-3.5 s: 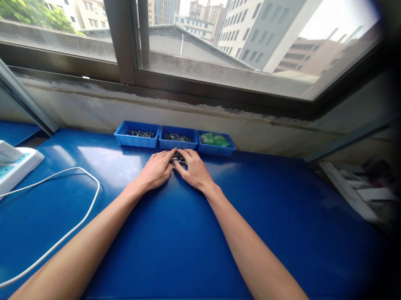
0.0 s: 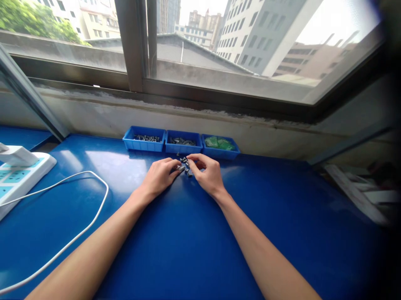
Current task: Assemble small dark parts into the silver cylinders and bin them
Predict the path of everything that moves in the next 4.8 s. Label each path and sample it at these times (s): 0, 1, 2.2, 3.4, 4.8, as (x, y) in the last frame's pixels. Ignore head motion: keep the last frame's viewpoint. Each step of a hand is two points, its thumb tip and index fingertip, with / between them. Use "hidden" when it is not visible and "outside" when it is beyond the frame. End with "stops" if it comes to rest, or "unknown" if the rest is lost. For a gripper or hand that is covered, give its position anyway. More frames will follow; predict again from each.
left hand: (180, 170)/(182, 167) (181, 171)/(178, 169) (184, 159)/(180, 162) (183, 170)/(184, 169) (178, 156)/(178, 161)
right hand: (190, 160)/(186, 158) (190, 162)/(187, 160) (182, 170)/(182, 164) (191, 159)/(189, 157) (186, 157)/(188, 157)

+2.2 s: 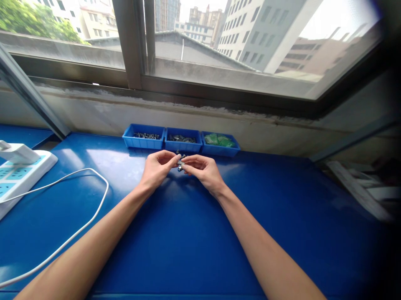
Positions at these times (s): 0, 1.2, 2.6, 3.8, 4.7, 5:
pile of small silver and dark parts: (180, 166) (180, 166) (180, 166) (172, 161) (173, 158) (175, 156)
left hand: (183, 156)/(180, 159) (183, 167)/(184, 166) (178, 153)/(178, 158) (164, 158)/(171, 150) (169, 156)/(174, 152) (170, 156)/(175, 152)
right hand: (182, 167)/(182, 161) (191, 155)/(189, 154) (186, 154)/(188, 154) (179, 156)/(179, 151) (176, 156)/(176, 149) (173, 154)/(175, 152)

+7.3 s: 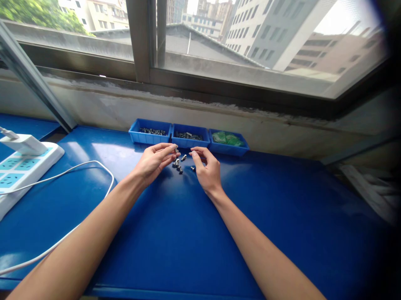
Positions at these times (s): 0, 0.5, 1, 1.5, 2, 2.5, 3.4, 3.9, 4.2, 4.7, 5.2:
small silver cylinder: (177, 150) (181, 153) (161, 129) hidden hidden hidden hidden hidden hidden hidden hidden
small silver cylinder: hidden hidden hidden hidden hidden (174, 158) (181, 154) (157, 126) hidden hidden hidden
left hand: (178, 146)/(177, 146) (185, 155)/(181, 148) (165, 130)/(165, 128) (174, 163)/(181, 160) (174, 162)/(178, 162) (172, 163)/(177, 162) (183, 151)/(182, 151) (157, 126)/(160, 125) (161, 129)/(165, 126) (177, 177)/(180, 163) (174, 164)/(176, 167)

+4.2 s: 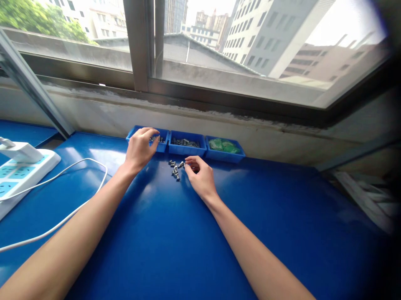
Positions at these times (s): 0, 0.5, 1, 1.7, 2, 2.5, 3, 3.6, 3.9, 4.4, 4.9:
small silver cylinder: hidden hidden hidden hidden hidden (172, 162) (176, 156) (164, 144) hidden hidden hidden
left hand: (158, 137)/(162, 134) (173, 184)/(177, 170) (171, 171)/(173, 174) (175, 173)/(176, 174) (174, 172)/(173, 174) (172, 167)/(176, 160) (177, 159)/(175, 153) (168, 145)/(164, 143) (158, 134)/(156, 130) (169, 168)/(174, 166) (171, 169)/(172, 170)

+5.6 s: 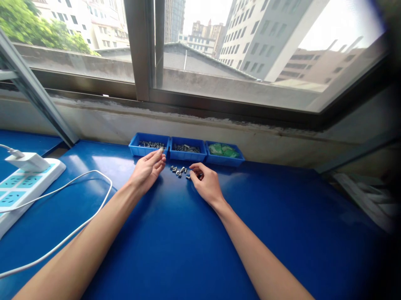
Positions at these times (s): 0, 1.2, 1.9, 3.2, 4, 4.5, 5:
small silver cylinder: (162, 149) (184, 174) (154, 146) hidden hidden hidden hidden
small silver cylinder: hidden hidden hidden (183, 169) (166, 153) hidden hidden
left hand: (164, 149)/(163, 151) (184, 177)/(189, 172) (156, 142)/(158, 149) (183, 171)/(185, 165) (168, 153)/(167, 155) (160, 150)/(161, 151) (176, 162)/(178, 163)
right hand: (191, 171)/(189, 169) (189, 174)/(188, 163) (187, 169)/(186, 164) (187, 169)/(189, 159) (186, 168)/(187, 162) (189, 170)/(188, 165) (187, 174)/(181, 168)

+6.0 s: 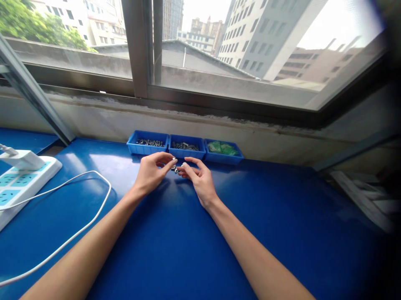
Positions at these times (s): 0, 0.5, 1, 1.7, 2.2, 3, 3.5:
small silver cylinder: (175, 159) (158, 144) hidden hidden hidden hidden hidden
small silver cylinder: hidden hidden (173, 162) (187, 167) (162, 148) hidden hidden
left hand: (177, 161)/(176, 160) (160, 144)/(159, 142) (173, 164)/(176, 161) (184, 173)/(188, 164) (165, 147)/(165, 151) (174, 160)/(176, 163) (175, 162)/(177, 166)
right hand: (184, 164)/(185, 158) (188, 167)/(186, 162) (186, 173)/(179, 165) (190, 162)/(191, 162) (186, 162)/(184, 165) (184, 173)/(177, 173) (184, 175)/(180, 173)

